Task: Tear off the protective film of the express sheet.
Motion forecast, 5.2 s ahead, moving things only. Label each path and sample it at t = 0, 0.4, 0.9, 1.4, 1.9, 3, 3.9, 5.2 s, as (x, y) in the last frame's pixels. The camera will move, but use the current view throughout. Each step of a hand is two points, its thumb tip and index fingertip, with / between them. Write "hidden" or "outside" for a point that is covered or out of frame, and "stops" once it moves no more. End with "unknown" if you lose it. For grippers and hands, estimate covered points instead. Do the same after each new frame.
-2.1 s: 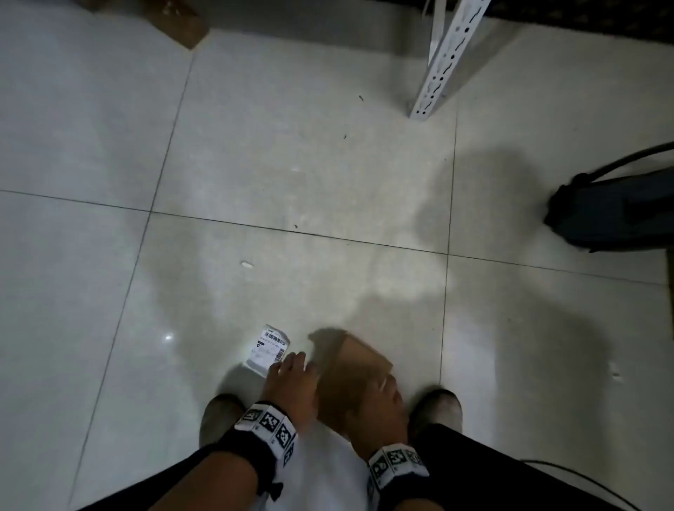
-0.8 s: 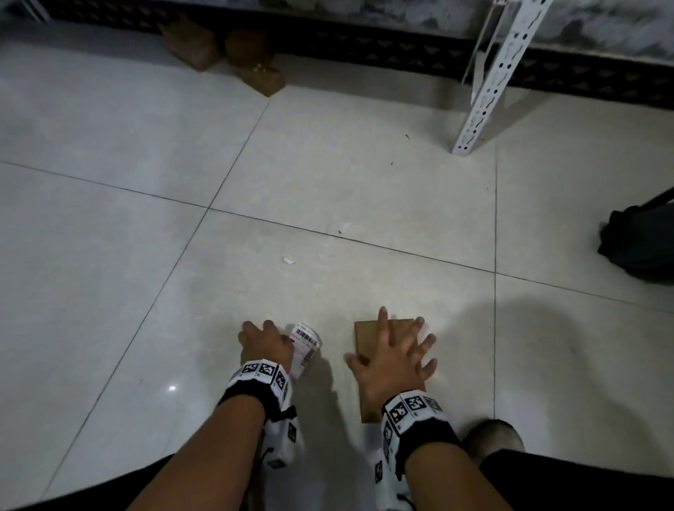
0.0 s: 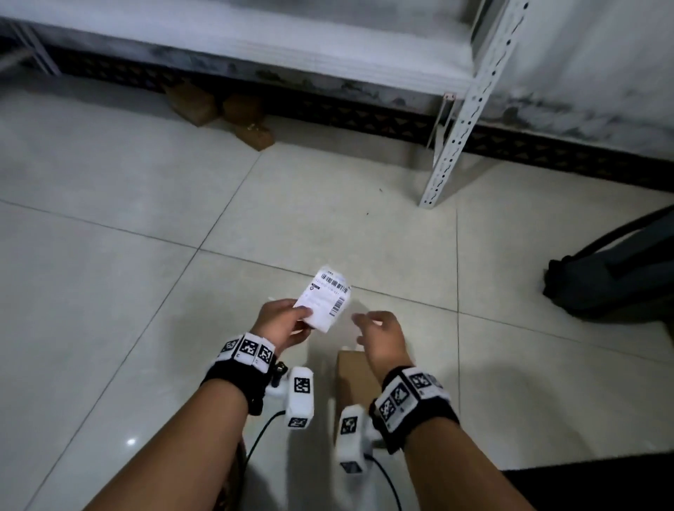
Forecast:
white printed express label: (323, 298) (384, 254) (376, 309) (387, 329) (380, 325) (430, 267) (383, 327) (405, 351)
translucent white backing film: hidden hidden hidden hidden hidden (376, 253) (349, 315) (355, 356)
left hand: (313, 311)/(314, 309) (352, 276)/(350, 274) (374, 357)/(379, 302) (398, 334)/(399, 312) (384, 295)/(392, 291) (338, 247)/(346, 255) (337, 319)/(343, 322) (375, 340)/(370, 340)
right hand: (353, 310)/(368, 315) (426, 244)/(420, 264) (397, 318)/(392, 314) (425, 292)/(407, 313) (407, 292)/(398, 306) (470, 280)/(473, 271) (438, 334)/(422, 332) (432, 349)/(421, 309)

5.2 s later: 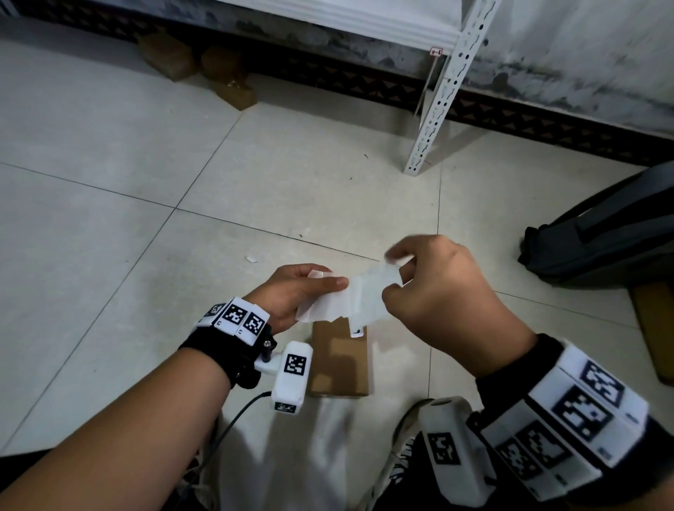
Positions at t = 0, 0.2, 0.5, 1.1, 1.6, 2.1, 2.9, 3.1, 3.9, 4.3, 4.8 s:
white printed express label: (374, 296) (375, 298) (374, 312) (375, 307) (388, 312) (409, 309) (411, 297) (409, 297) (408, 304) (412, 312) (416, 316)
translucent white backing film: (324, 300) (328, 300) (349, 266) (357, 257) (350, 258) (355, 276) (360, 278) (354, 277) (342, 299) (336, 308) (340, 309)
left hand: (345, 285)/(339, 285) (349, 279)/(335, 280) (376, 266)/(361, 257) (389, 257)/(372, 237) (384, 269)/(375, 236) (384, 285)/(374, 253) (393, 284)/(384, 275) (385, 278)/(382, 275) (366, 284)/(366, 281) (365, 296)/(362, 297) (366, 299)/(361, 299)
right hand: (395, 285)/(388, 249) (391, 285)/(383, 277) (373, 269)/(411, 285) (397, 268)/(394, 290) (400, 265)/(395, 284) (410, 265)/(424, 287) (409, 278)/(399, 283) (407, 274)/(396, 281) (413, 285)/(399, 291) (413, 291)/(402, 298) (417, 290)/(403, 300)

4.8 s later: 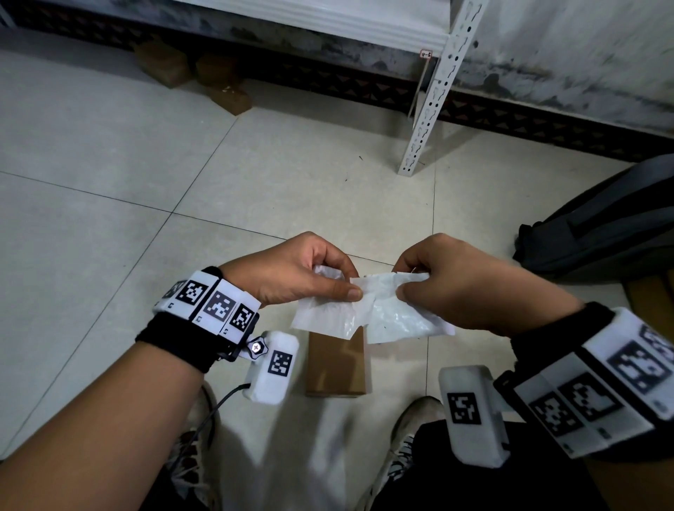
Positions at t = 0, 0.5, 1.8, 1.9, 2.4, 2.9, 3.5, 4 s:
white printed express label: (405, 310) (421, 303) (432, 301) (432, 301) (431, 299) (421, 305) (386, 315) (376, 311)
translucent white backing film: (332, 306) (321, 301) (332, 324) (331, 324) (336, 315) (301, 332) (285, 364) (282, 367)
left hand: (357, 295)/(353, 295) (342, 290)/(339, 287) (344, 319)/(361, 287) (345, 317)/(361, 286) (343, 294)/(349, 297) (291, 321)/(293, 325) (267, 363)/(270, 351) (270, 362)/(271, 361)
right hand: (406, 284)/(393, 295) (433, 282)/(412, 293) (440, 279)/(436, 279) (439, 279)/(435, 279) (438, 274)/(433, 278) (430, 284)/(426, 283) (386, 298)/(388, 301) (376, 295)/(373, 294)

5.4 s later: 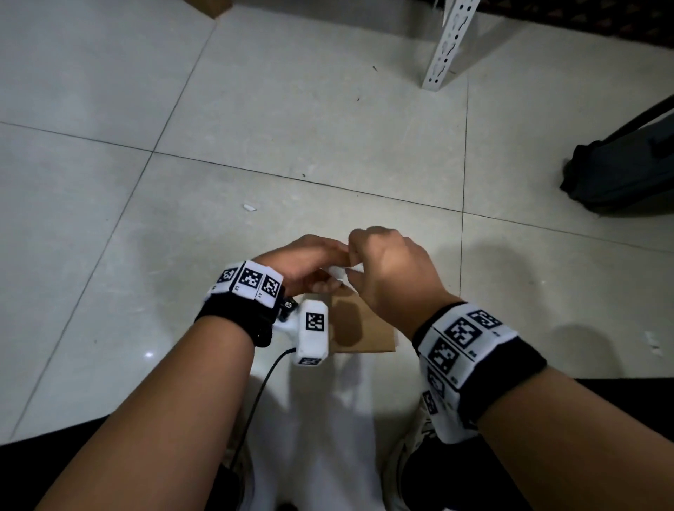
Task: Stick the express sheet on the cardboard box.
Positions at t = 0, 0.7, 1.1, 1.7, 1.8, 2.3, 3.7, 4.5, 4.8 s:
white printed express label: (340, 275) (348, 251) (350, 245) (363, 272) (366, 277) (366, 269) (357, 299) stops
left hand: (352, 262)/(356, 260) (316, 253)/(314, 227) (318, 258)/(316, 239) (353, 322)/(364, 297) (365, 328)/(371, 302) (371, 313)/(383, 280) (341, 311)/(336, 316) (343, 307)/(339, 320) (342, 303)/(340, 306)
right hand: (345, 275)/(352, 257) (376, 275)/(369, 262) (401, 241)/(393, 213) (398, 232)/(390, 226) (404, 244)/(383, 251) (385, 268)/(369, 241) (369, 322)/(366, 290) (368, 325)/(361, 284) (365, 318)/(363, 280)

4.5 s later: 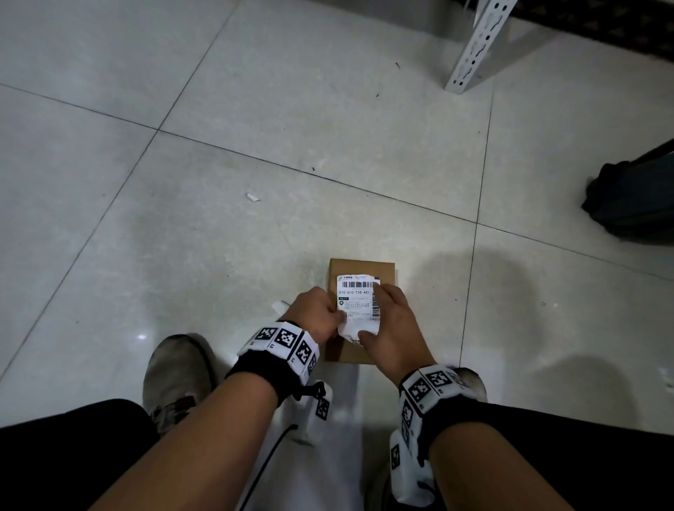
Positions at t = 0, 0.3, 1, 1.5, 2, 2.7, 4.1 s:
white printed express label: (358, 308) (357, 306) (361, 313) (364, 313) (364, 312) (362, 312) (358, 291)
left hand: (341, 313)/(336, 325) (341, 308)/(338, 310) (348, 312)/(333, 294) (353, 291)/(349, 281) (353, 292)/(350, 293) (353, 284)/(351, 286) (378, 323)/(395, 298)
right hand: (366, 335)/(363, 289) (364, 327)/(366, 286) (352, 334)/(377, 293) (359, 333)/(403, 307) (331, 335)/(400, 316) (339, 322)/(388, 318) (338, 347)/(399, 308)

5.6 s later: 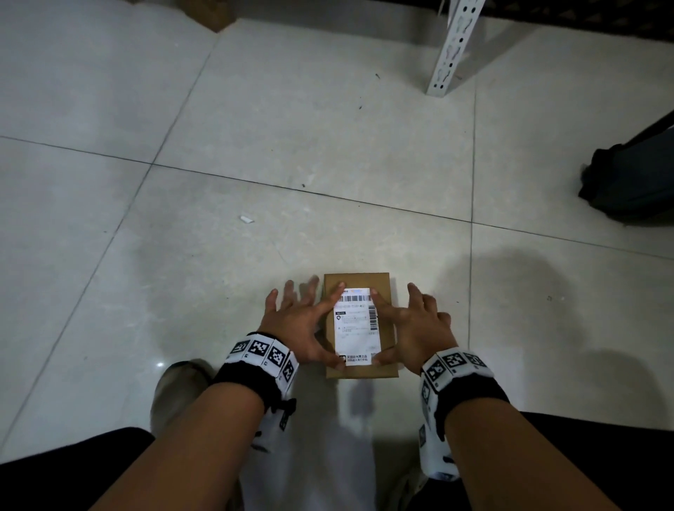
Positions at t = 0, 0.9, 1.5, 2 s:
brown cardboard box: (360, 325) (358, 312) (345, 321) (357, 322)
white printed express label: (357, 326) (355, 311) (339, 319) (354, 322)
left hand: (344, 365)/(342, 282) (339, 333)/(334, 310) (320, 341)/(321, 319) (331, 337)/(329, 323)
right hand: (374, 362)/(374, 288) (377, 330)/(372, 318) (368, 330)/(363, 320) (377, 334)/(371, 327)

